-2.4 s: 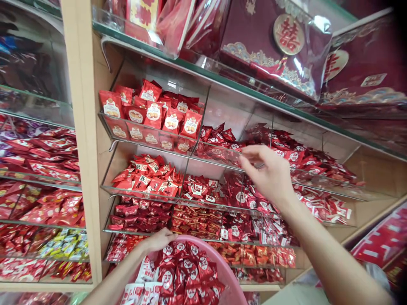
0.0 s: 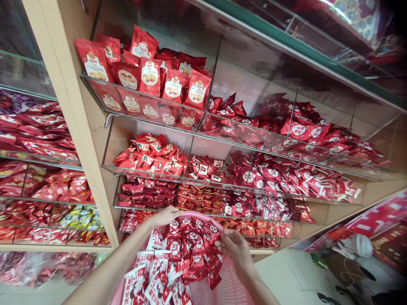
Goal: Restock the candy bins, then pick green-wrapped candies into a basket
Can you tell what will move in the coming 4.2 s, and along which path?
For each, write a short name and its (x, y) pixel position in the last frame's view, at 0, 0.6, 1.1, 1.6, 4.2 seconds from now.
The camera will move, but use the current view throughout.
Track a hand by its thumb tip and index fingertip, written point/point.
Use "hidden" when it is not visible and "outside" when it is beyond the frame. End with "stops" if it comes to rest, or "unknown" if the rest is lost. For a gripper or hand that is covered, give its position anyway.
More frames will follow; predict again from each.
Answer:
pink plastic basket: (183, 267) (184, 268) (183, 265) (182, 265) (187, 250)
right hand: (222, 232)/(225, 233) (215, 241)/(216, 241) (208, 244)/(206, 228) (212, 234)/(203, 222) (268, 104)/(262, 118)

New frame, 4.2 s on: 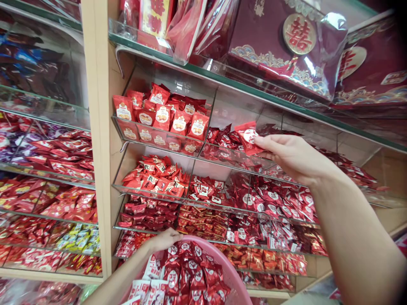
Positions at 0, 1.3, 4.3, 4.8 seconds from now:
pink plastic basket: (186, 281) (178, 297) (185, 301) (181, 297)
red snack packet with round white label: (249, 137) (187, 246) hidden hidden
right hand: (254, 140)/(252, 149) (188, 246)/(196, 256) (209, 244)/(212, 249) (205, 251)/(202, 248)

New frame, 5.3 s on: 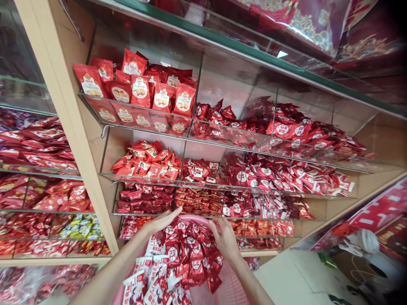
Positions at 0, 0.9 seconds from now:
pink plastic basket: (181, 267) (184, 275)
right hand: (212, 222)/(210, 220) (219, 231)/(215, 232)

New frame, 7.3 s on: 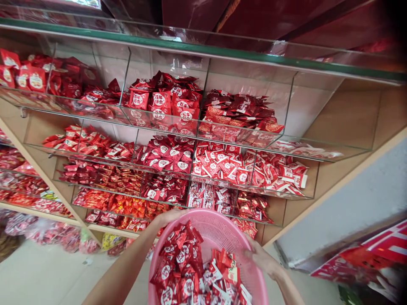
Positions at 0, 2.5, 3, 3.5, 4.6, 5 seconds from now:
pink plastic basket: (207, 264) (206, 269) (207, 271) (207, 262) (206, 253) (202, 257)
small red candy with white ends: hidden hidden hidden hidden (242, 171) (210, 209)

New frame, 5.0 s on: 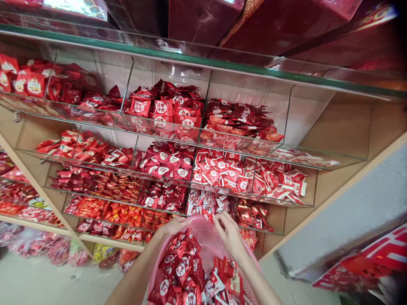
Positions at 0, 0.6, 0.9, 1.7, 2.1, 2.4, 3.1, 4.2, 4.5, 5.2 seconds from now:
small red candy with white ends: (211, 218) (202, 229) (201, 229) (194, 231) (195, 230) (206, 230) (207, 242) stops
small red candy with white ends: hidden hidden hidden hidden hidden hidden hidden (229, 165) (212, 214) (210, 251)
left hand: (193, 221)/(194, 227) (189, 227)/(190, 223) (188, 226)/(187, 220) (190, 224)/(188, 229) stops
right hand: (217, 219)/(215, 226) (208, 227)/(211, 235) (208, 227)/(210, 235) (201, 225)/(202, 232) (203, 223)/(203, 230) (214, 225)/(216, 233) (220, 197)/(215, 199) (225, 165)/(225, 156) (211, 216)/(207, 203) (212, 251)/(206, 241)

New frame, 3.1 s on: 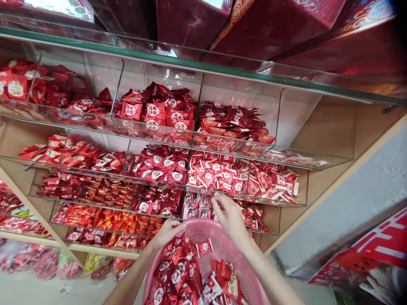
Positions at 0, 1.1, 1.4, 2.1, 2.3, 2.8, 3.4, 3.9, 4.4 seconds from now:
small red candy with white ends: hidden (223, 168) (208, 218) (207, 256) stops
small red candy with white ends: hidden hidden hidden hidden hidden hidden (230, 182) (208, 226) (215, 245)
right hand: (215, 200)/(211, 202) (219, 167)/(219, 159) (207, 220)/(202, 206) (209, 255)/(203, 245) (207, 243)/(202, 235) (222, 192)/(220, 190) (234, 177)/(231, 178) (207, 222)/(207, 228) (206, 236)/(207, 238)

